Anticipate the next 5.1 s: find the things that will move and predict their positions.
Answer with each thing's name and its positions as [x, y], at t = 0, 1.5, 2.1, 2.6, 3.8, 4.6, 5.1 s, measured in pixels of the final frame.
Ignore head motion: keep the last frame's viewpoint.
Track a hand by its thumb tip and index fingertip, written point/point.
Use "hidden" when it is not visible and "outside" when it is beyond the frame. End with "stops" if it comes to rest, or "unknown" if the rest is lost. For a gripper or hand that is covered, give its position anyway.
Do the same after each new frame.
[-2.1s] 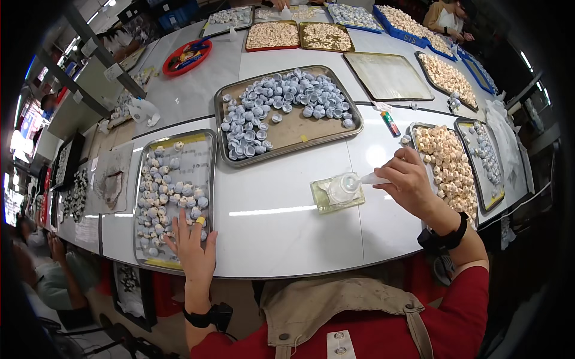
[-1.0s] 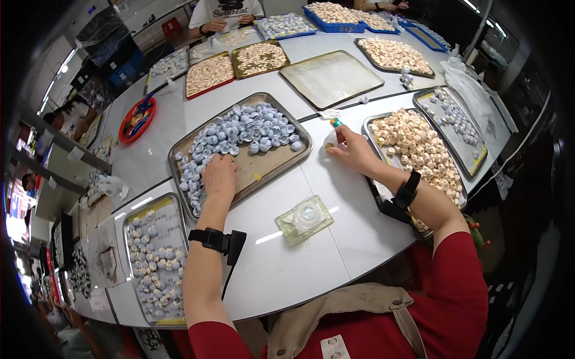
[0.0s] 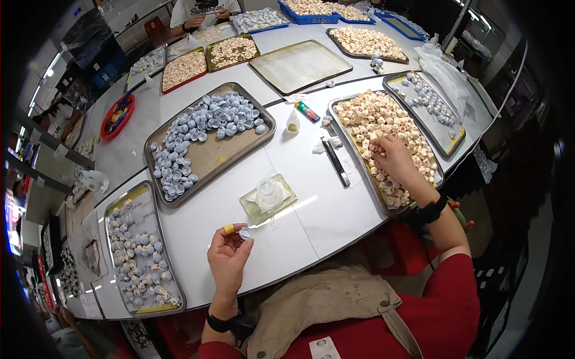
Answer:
light blue doll hair cap: [245, 234] [266, 235] [262, 236] [272, 227] [269, 233] [291, 238] [262, 257]
beige doll face piece: hidden [307, 189] [271, 184] [266, 177] [273, 230] [291, 235] [263, 261]
left hand: [251, 240]/[241, 226] [263, 241]/[262, 223] [258, 242]/[259, 225] [266, 232]/[266, 216] [271, 239]/[270, 225] [281, 234]/[299, 233] [266, 265]/[262, 252]
right hand: [377, 154]/[378, 146] [312, 192]/[303, 180] [282, 185]/[273, 179] [285, 178]/[266, 175] [275, 235]/[268, 229] [289, 247]/[283, 233] [287, 266]/[273, 252]

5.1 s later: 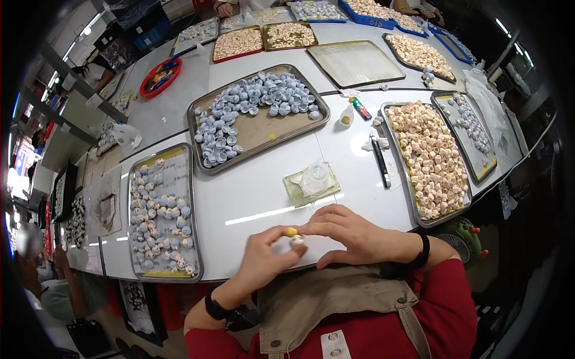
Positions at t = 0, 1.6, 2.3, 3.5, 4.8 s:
light blue doll hair cap: hidden [299, 209] [300, 215] [315, 206] [301, 216]
beige doll face piece: hidden [362, 172] [331, 166] [324, 164] [305, 215]
left hand: [300, 248]/[297, 235] [287, 214]/[294, 196] [292, 219]/[297, 205] [305, 209]/[308, 194] [293, 216]/[311, 208]
right hand: [323, 253]/[314, 236] [362, 182]/[357, 163] [340, 169]/[335, 160] [331, 167]/[328, 157] [309, 232]/[299, 208]

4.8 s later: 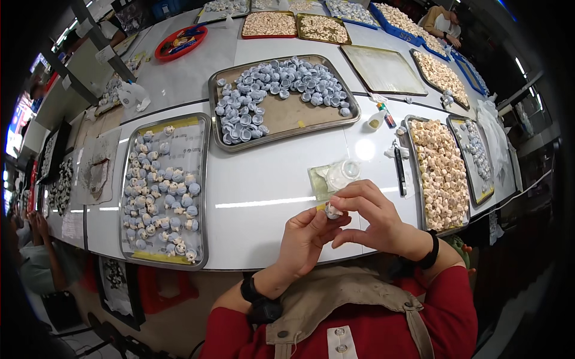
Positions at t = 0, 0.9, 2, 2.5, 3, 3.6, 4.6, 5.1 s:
light blue doll hair cap: hidden hidden hidden [320, 176] [324, 205] [326, 207] [339, 203] [342, 203]
beige doll face piece: hidden hidden [421, 184] [389, 178] [372, 173] [363, 167] [356, 161] [347, 202]
left hand: [321, 210]/[337, 204] [377, 234]/[376, 234] [302, 103]/[300, 97] [325, 186]/[320, 162] [321, 211]/[322, 195] [322, 212]/[326, 195] [332, 207]/[335, 193] [336, 206]/[340, 193]
right hand: [336, 229]/[335, 203] [369, 241]/[377, 230] [421, 185]/[421, 175] [395, 179]/[387, 168] [374, 177]/[372, 164] [367, 173]/[365, 160] [369, 168]/[360, 161] [354, 207]/[354, 197]

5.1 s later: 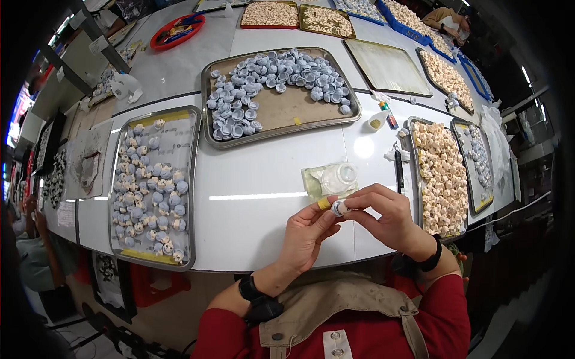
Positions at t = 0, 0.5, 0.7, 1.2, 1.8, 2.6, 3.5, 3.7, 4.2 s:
light blue doll hair cap: [337, 208] [333, 224] [332, 227] [346, 235] [341, 234] hidden hidden hidden hidden
beige doll face piece: [342, 207] [339, 223] [336, 225] [348, 231] [340, 238] hidden hidden hidden hidden
light blue doll hair cap: hidden hidden hidden hidden hidden hidden [310, 225] [316, 224] [330, 216]
beige doll face piece: hidden hidden hidden hidden hidden [415, 182] [353, 171] [350, 170] [347, 169]
left hand: [331, 212]/[336, 197] [332, 231]/[332, 211] [327, 231]/[334, 217] [333, 228]/[350, 233] [336, 242]/[336, 228] [281, 89]/[276, 85] [310, 228]/[313, 211] [313, 226]/[318, 213] [321, 216]/[329, 203]
right hand: [349, 214]/[350, 204] [343, 229]/[343, 223] [338, 238]/[339, 225] [340, 246]/[345, 225] [395, 231]/[398, 207] [416, 186]/[416, 176] [359, 176]/[357, 168] [359, 176]/[353, 169] [368, 182]/[353, 171]

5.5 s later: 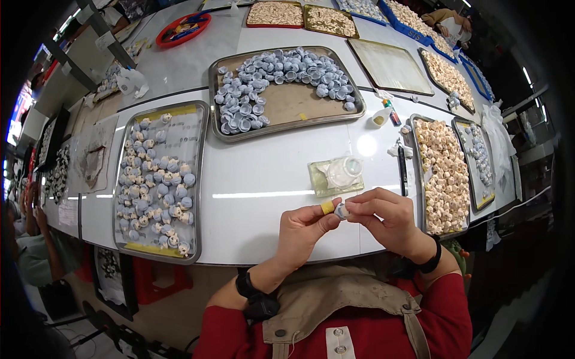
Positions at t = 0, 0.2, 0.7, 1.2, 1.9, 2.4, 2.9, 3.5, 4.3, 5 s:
light blue doll hair cap: [341, 211] [340, 215] [347, 221] [373, 236] hidden hidden hidden hidden hidden hidden
light blue doll hair cap: hidden hidden hidden hidden hidden hidden [301, 136] [333, 207] [325, 210] [336, 203]
beige doll face piece: hidden hidden hidden hidden hidden hidden [409, 176] [386, 183] [359, 162] [356, 159]
left hand: [336, 217]/[337, 199] [336, 221]/[339, 205] [334, 214]/[352, 216] [366, 231]/[367, 233] [173, 196]/[157, 183] [319, 96]/[315, 88] [296, 137]/[296, 126] [324, 212]/[330, 193] [318, 212]/[324, 197] [328, 206]/[332, 191]
right hand: [351, 214]/[351, 206] [349, 221]/[348, 212] [344, 229]/[348, 206] [363, 243]/[370, 228] [429, 187]/[429, 185] [429, 180]/[428, 173] [413, 181]/[412, 171] [388, 189]/[386, 177] [366, 166]/[367, 158] [367, 165]/[362, 158]

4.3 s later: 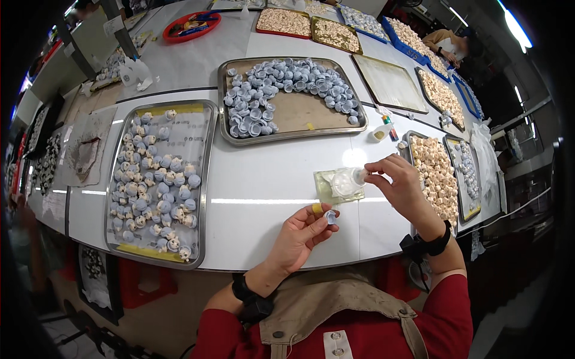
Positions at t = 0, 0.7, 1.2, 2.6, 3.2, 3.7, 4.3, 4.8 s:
light blue doll hair cap: [330, 217] [340, 211] [346, 209] hidden [255, 206] hidden hidden hidden
beige doll face piece: [363, 173] [362, 170] [352, 209] hidden [254, 210] hidden hidden hidden
light blue doll hair cap: hidden hidden hidden hidden hidden hidden [287, 121] [327, 231]
beige doll face piece: hidden hidden hidden hidden hidden [416, 186] [387, 192] [363, 176]
left hand: [324, 219]/[328, 205] [333, 214]/[336, 200] [339, 213]/[341, 199] [368, 241]/[366, 239] [261, 217]/[249, 203] [252, 123]/[252, 112] [289, 124]/[288, 116] [320, 231]/[326, 219]
right hand: [369, 178]/[370, 170] [371, 177]/[368, 169] [359, 214]/[361, 203] [364, 246]/[373, 240] [428, 197]/[426, 195] [421, 189]/[420, 182] [392, 196]/[388, 183] [369, 180]/[368, 172]

